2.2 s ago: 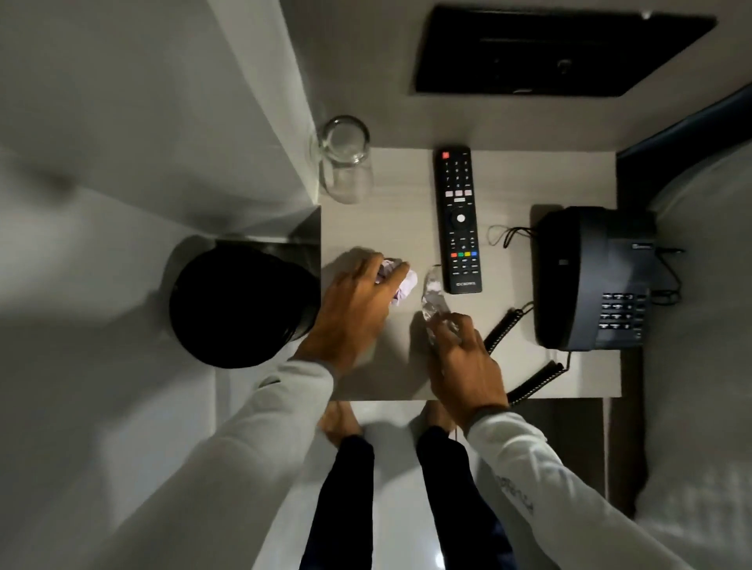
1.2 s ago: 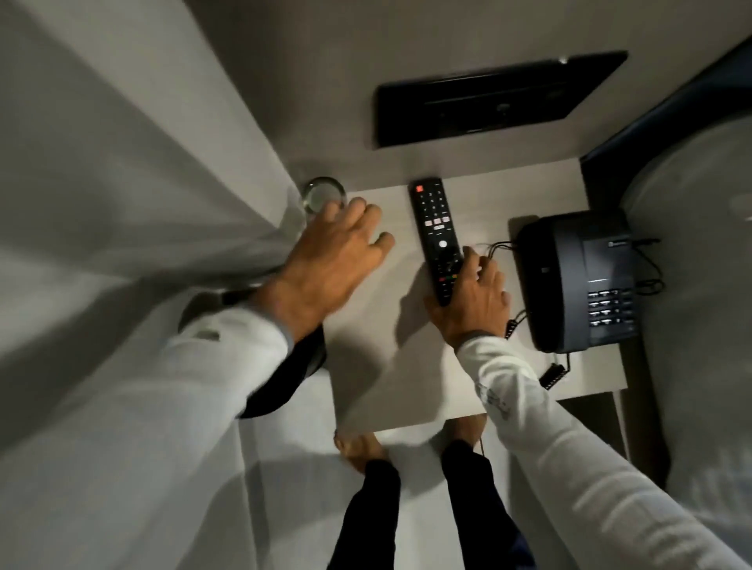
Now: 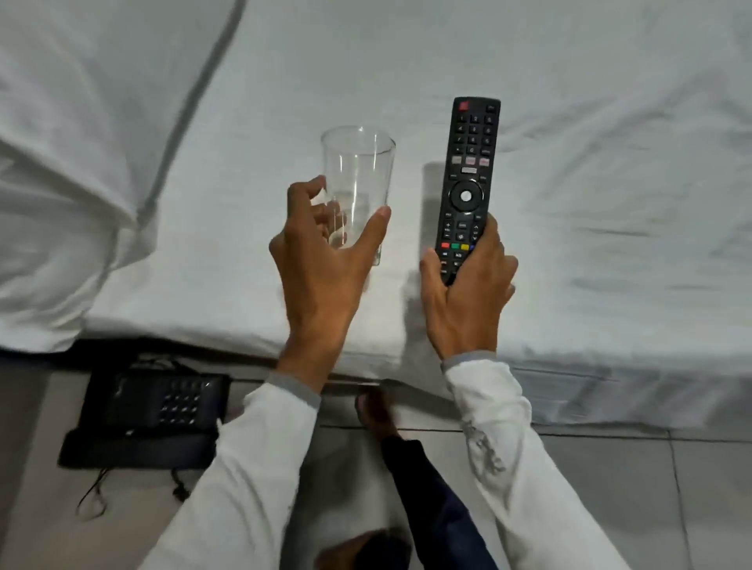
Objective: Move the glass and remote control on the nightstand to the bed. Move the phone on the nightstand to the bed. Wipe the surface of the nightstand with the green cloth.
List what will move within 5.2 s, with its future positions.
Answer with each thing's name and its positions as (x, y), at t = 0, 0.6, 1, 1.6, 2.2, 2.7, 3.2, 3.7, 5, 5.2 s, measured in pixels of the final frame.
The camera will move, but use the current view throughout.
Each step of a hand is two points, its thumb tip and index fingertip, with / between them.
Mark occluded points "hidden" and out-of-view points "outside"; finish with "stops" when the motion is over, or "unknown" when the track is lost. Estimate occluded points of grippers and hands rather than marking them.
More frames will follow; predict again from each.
clear drinking glass: (357, 192) (418, 201) (418, 201) (418, 201) (418, 201) (418, 201) hidden hidden hidden hidden
black remote control: (468, 192) (475, 207) (475, 207) (475, 207) (475, 207) (475, 207) hidden hidden hidden hidden
black corded telephone: (149, 418) (149, 418) (137, 425) (162, 481) (219, 174) (223, 150) hidden hidden hidden hidden
green cloth: hidden hidden hidden hidden hidden hidden hidden hidden (243, 416) (230, 425)
left hand: (390, 205)/(328, 180) (319, 259)/(263, 233) (109, 452)/(120, 468) (173, 525)/(159, 495) (191, 206)/(165, 162) (185, 288)/(145, 261) unknown
right hand: (432, 249)/(479, 214) (390, 232)/(458, 188) (158, 412)/(164, 371) (175, 460)/(192, 426) (256, 203)/(265, 196) (199, 233)/(242, 169) outside unknown

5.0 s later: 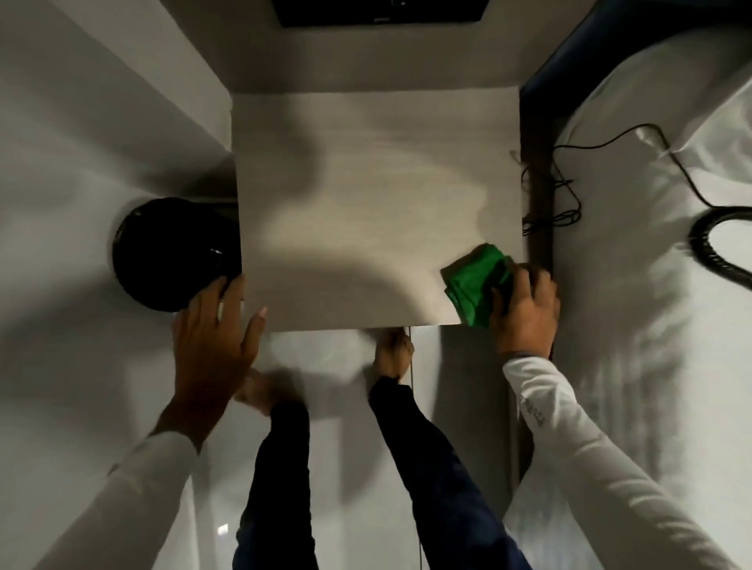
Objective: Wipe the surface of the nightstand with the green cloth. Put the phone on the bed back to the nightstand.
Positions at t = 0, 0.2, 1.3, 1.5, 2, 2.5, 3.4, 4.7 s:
green cloth: (479, 286) (477, 280) (460, 243) (495, 223) (272, 176) (502, 132) (328, 254) outside
left hand: (255, 309)/(233, 281) (232, 324)/(207, 289) (214, 242)/(198, 205) (206, 214)/(183, 176) (154, 231)/(133, 196) (229, 220)/(219, 193) (311, 259)/(299, 247) outside
right hand: (496, 293)/(513, 272) (476, 289)/(509, 269) (430, 251)/(462, 224) (463, 201)/(506, 190) (227, 185)/(236, 145) (469, 144)/(502, 119) (327, 263)/(353, 226) outside

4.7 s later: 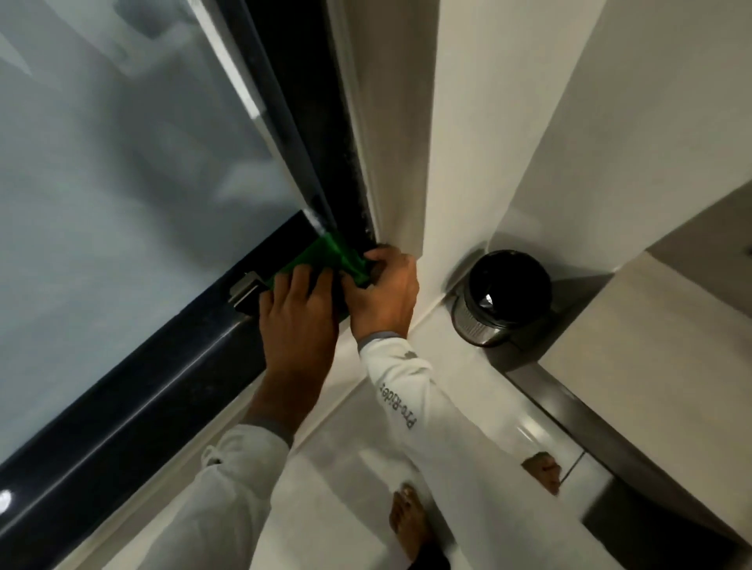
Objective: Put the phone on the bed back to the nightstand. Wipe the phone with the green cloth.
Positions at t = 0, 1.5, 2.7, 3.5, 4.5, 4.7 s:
black corded telephone: hidden outside outside outside (745, 442) (745, 442)
green cloth: (325, 261) hidden hidden hidden (324, 277) (355, 281)
left hand: (328, 308)/(322, 277) outside outside outside (335, 331)/(315, 276) (359, 305)/(344, 285)
right hand: (340, 274)/(365, 257) outside outside outside (412, 275)/(407, 275) (452, 296)/(430, 307)

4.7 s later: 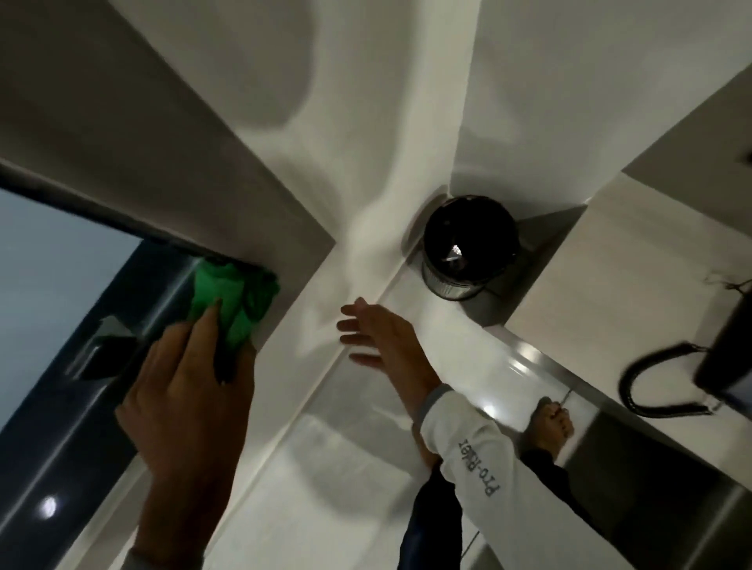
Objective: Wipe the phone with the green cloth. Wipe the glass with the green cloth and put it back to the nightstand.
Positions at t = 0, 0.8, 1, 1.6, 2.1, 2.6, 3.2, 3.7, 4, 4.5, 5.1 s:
clear drinking glass: outside outside outside outside outside outside outside outside outside outside (711, 328)
green cloth: (231, 306) outside outside outside outside (643, 293) (602, 259) (602, 259) (602, 259) (602, 259) (623, 244)
left hand: (233, 343)/(209, 320) (741, 337)/(744, 283) (735, 356)/(729, 308) outside outside (649, 281)/(637, 272) outside outside outside (625, 272)/(624, 236) (611, 254)/(619, 218)
right hand: (357, 301)/(341, 312) outside outside outside outside (723, 285)/(719, 274) outside outside outside outside (740, 322)/(682, 305)

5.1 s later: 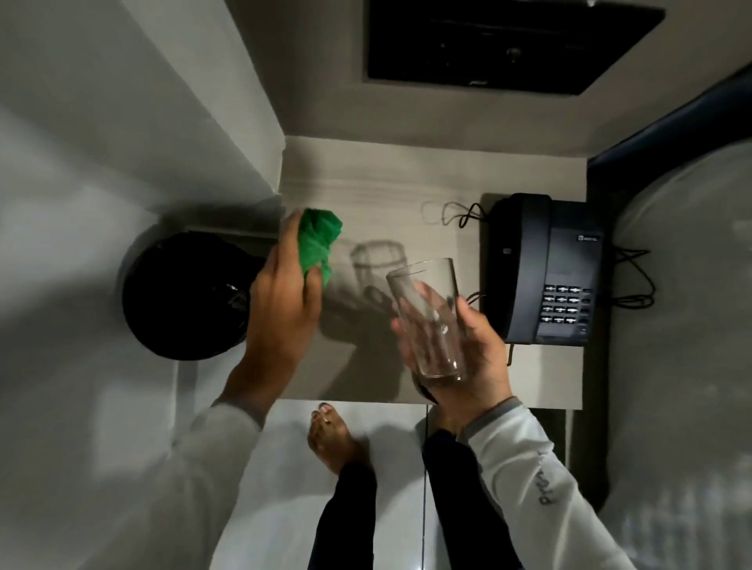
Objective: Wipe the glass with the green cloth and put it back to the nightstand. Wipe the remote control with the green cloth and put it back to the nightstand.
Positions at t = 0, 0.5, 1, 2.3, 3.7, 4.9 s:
clear drinking glass: (429, 320) (440, 279) (411, 272) (307, 137) stops
black remote control: hidden hidden hidden hidden (578, 295) (423, 245)
green cloth: (315, 243) (438, 337) (376, 371) outside (668, 313) (366, 371)
left hand: (308, 264)/(291, 214) (387, 363)/(437, 311) (332, 390)/(379, 342) outside (559, 348)/(677, 278) (359, 369)/(390, 327)
right hand: (451, 297)/(410, 284) (465, 287)/(432, 279) (427, 260)/(404, 260) outside (676, 290)/(594, 259) (438, 237)/(436, 239)

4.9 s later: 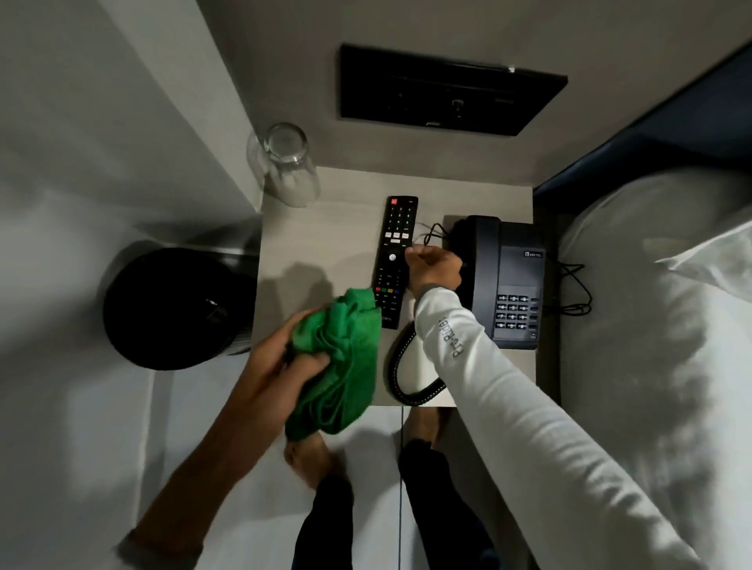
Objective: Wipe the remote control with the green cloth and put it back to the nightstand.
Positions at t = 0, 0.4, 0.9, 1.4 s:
black remote control: (394, 261) (397, 243) stops
green cloth: (336, 362) (293, 361) hidden hidden
left hand: (331, 361)/(356, 323) (294, 378)/(265, 315) unknown
right hand: (405, 253)/(404, 254) (329, 285)/(304, 322) unknown

